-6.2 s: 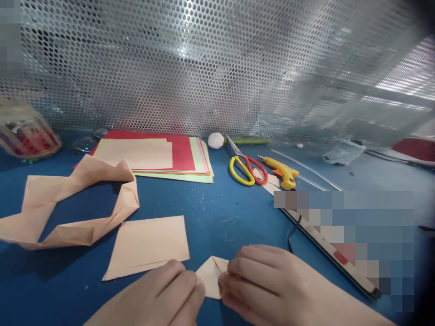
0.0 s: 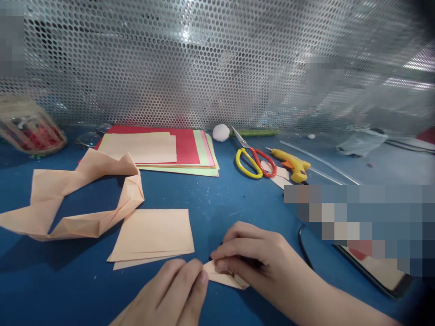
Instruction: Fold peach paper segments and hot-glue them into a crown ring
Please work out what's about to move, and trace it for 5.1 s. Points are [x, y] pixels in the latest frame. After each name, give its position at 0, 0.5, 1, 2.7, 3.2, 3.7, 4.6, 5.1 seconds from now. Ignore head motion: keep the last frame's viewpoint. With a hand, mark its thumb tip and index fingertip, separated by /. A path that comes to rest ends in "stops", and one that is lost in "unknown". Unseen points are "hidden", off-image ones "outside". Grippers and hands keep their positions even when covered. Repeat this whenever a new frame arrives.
pointed folded peach paper segment: [225, 275] [221, 278] [214, 275] [225, 277] [221, 278] [221, 278] [216, 273] [213, 273]
right hand: [217, 256]/[209, 266] [224, 278]/[224, 289] [229, 278]/[229, 294] [239, 278]/[225, 285] [237, 283]/[226, 291] [235, 280]/[221, 289] [226, 275]/[226, 288] [222, 274]/[217, 282]

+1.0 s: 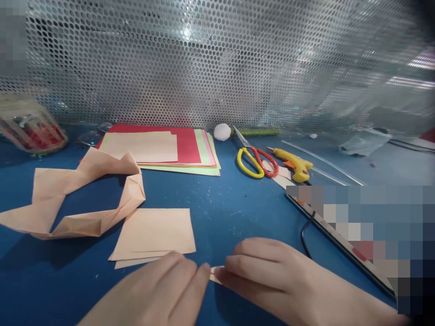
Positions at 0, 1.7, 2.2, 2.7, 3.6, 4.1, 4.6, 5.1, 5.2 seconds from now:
pointed folded peach paper segment: [217, 275] [227, 277] [224, 278] [223, 278] [218, 273] [215, 273] [227, 275] stops
right hand: [231, 278]/[231, 294] [242, 278]/[227, 285] [240, 284]/[228, 292] [238, 280]/[223, 289] [228, 275]/[228, 289] [224, 274]/[219, 282] [229, 274]/[223, 282] [225, 274]/[216, 286] [227, 272]/[219, 292]

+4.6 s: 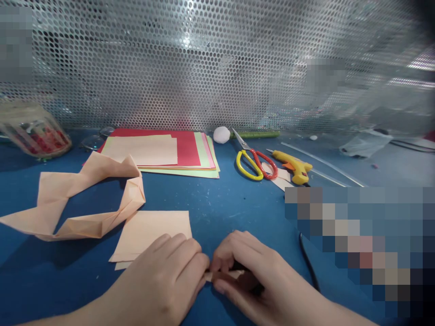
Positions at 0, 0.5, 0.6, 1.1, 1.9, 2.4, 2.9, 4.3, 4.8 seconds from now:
pointed folded peach paper segment: [223, 275] [226, 276] [225, 276] [216, 294] [226, 294] [240, 320] outside outside hidden
left hand: [196, 264]/[199, 280] [200, 270]/[204, 277] [201, 268]/[201, 274] [200, 282]/[200, 291] [203, 286]/[212, 298] [182, 287]/[208, 325] outside/[202, 311] [218, 321]/outside unknown
right hand: [226, 275]/[219, 283] [222, 275]/[213, 287] [223, 272]/[215, 292] [223, 276]/[217, 292] [215, 302]/outside outside outside unknown

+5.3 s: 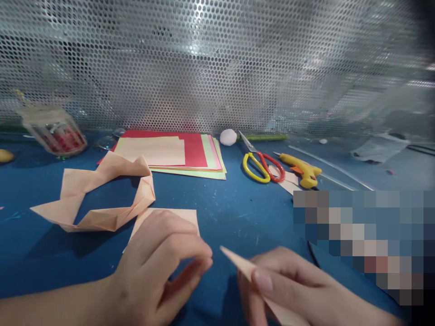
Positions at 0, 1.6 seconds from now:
peach paper square: [168, 222] [210, 255]

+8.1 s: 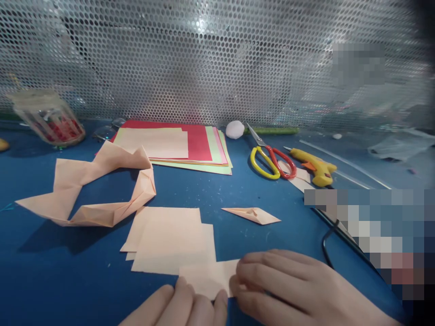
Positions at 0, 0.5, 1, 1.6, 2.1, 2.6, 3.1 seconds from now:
peach paper square: [217, 277] [220, 280] [227, 285] [228, 267] [232, 267] [234, 261] [237, 272]
right hand: [250, 289]/[236, 302] [263, 288]/[262, 314] [253, 280]/[239, 269] [255, 263]/[240, 279] [226, 297]/[222, 305] [232, 284]/[236, 304] [235, 270]/[223, 257]

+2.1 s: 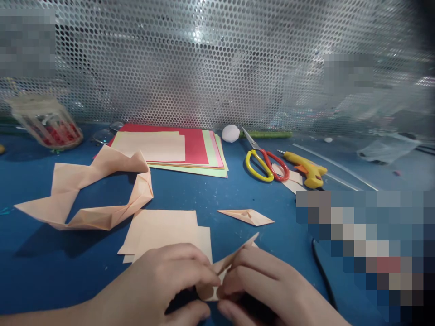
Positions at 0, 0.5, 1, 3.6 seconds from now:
peach paper square: [226, 267] [228, 261] [230, 271] [239, 303]
left hand: [194, 299]/[218, 308] [220, 292]/[216, 274] [197, 290]/[209, 288] [211, 307]/[229, 296]
right hand: [220, 296]/[216, 303] [226, 283]/[229, 302] [229, 270]/[217, 258] [266, 290]/[229, 290]

